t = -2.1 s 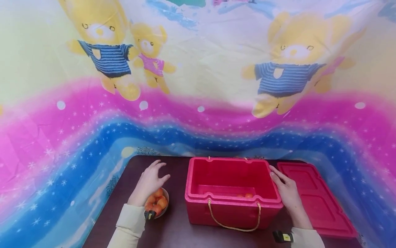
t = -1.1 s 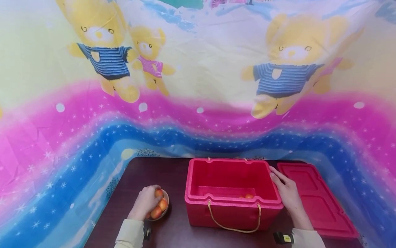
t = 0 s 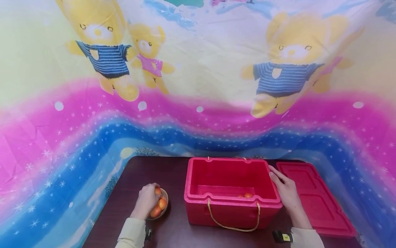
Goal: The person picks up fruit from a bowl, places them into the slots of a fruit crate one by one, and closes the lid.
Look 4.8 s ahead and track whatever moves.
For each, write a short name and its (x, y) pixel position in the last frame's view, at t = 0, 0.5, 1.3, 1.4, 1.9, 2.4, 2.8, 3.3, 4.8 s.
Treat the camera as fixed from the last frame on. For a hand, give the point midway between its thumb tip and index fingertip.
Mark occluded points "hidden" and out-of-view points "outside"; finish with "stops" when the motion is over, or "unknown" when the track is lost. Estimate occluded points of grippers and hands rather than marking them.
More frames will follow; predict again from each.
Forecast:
small orange fruit: (158, 192) (156, 189) (158, 180) (158, 179) (160, 176) (164, 171) (167, 168) (171, 164) (193, 156)
left hand: (161, 192) (159, 189) (162, 180) (162, 179) (165, 175) (169, 170) (173, 167) (176, 164) (199, 156)

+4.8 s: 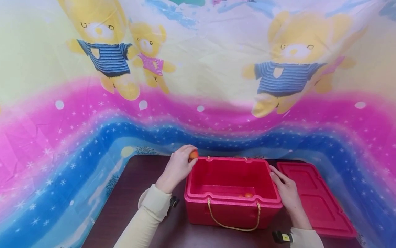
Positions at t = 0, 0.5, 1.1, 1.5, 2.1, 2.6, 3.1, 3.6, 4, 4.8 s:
small orange fruit: (194, 155) (202, 155) (211, 156) (214, 157) (217, 156) (219, 161) (250, 193) stops
left hand: (199, 155) (208, 157) (217, 158) (220, 160) (224, 158) (225, 165) (227, 167) (217, 163) (190, 162) (166, 186)

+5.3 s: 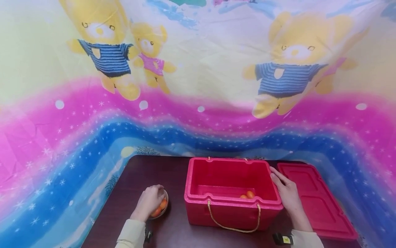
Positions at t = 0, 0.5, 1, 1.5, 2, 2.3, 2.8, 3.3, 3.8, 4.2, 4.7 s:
small orange fruit: hidden (161, 198) (162, 201) (162, 202) (159, 193) (160, 187) (164, 176) (170, 169) (176, 165) (181, 163) (189, 162)
left hand: (166, 194) (166, 199) (164, 204) (164, 205) (164, 194) (165, 187) (169, 176) (176, 169) (183, 165) (188, 164) (196, 162)

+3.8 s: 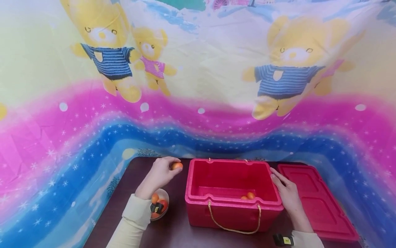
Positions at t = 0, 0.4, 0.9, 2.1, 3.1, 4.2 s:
small orange fruit: (177, 166) (182, 164) (189, 163) (202, 163) (209, 165) hidden
left hand: (184, 166) (188, 165) (197, 163) (210, 165) (216, 167) (195, 167)

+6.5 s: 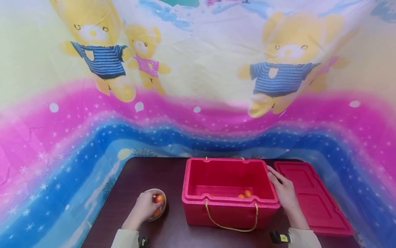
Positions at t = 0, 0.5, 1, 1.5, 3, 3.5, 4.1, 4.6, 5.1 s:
small orange fruit: (160, 199) (157, 195) (156, 187) (159, 178) (167, 164) (172, 161) (180, 157) (186, 157) (192, 156)
left hand: (164, 200) (162, 196) (162, 188) (164, 179) (173, 164) (177, 162) (185, 159) (191, 159) (197, 157)

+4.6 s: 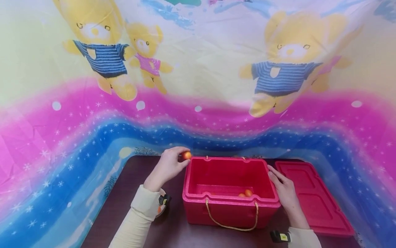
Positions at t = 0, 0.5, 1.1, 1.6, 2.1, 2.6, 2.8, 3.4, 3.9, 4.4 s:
small orange fruit: (187, 156) (193, 155) (199, 154) (204, 154) (207, 155) (210, 158) (210, 160) (212, 163) (203, 190) (203, 190)
left hand: (192, 158) (198, 156) (205, 156) (209, 156) (213, 157) (216, 161) (216, 163) (218, 166) (217, 166) (209, 161)

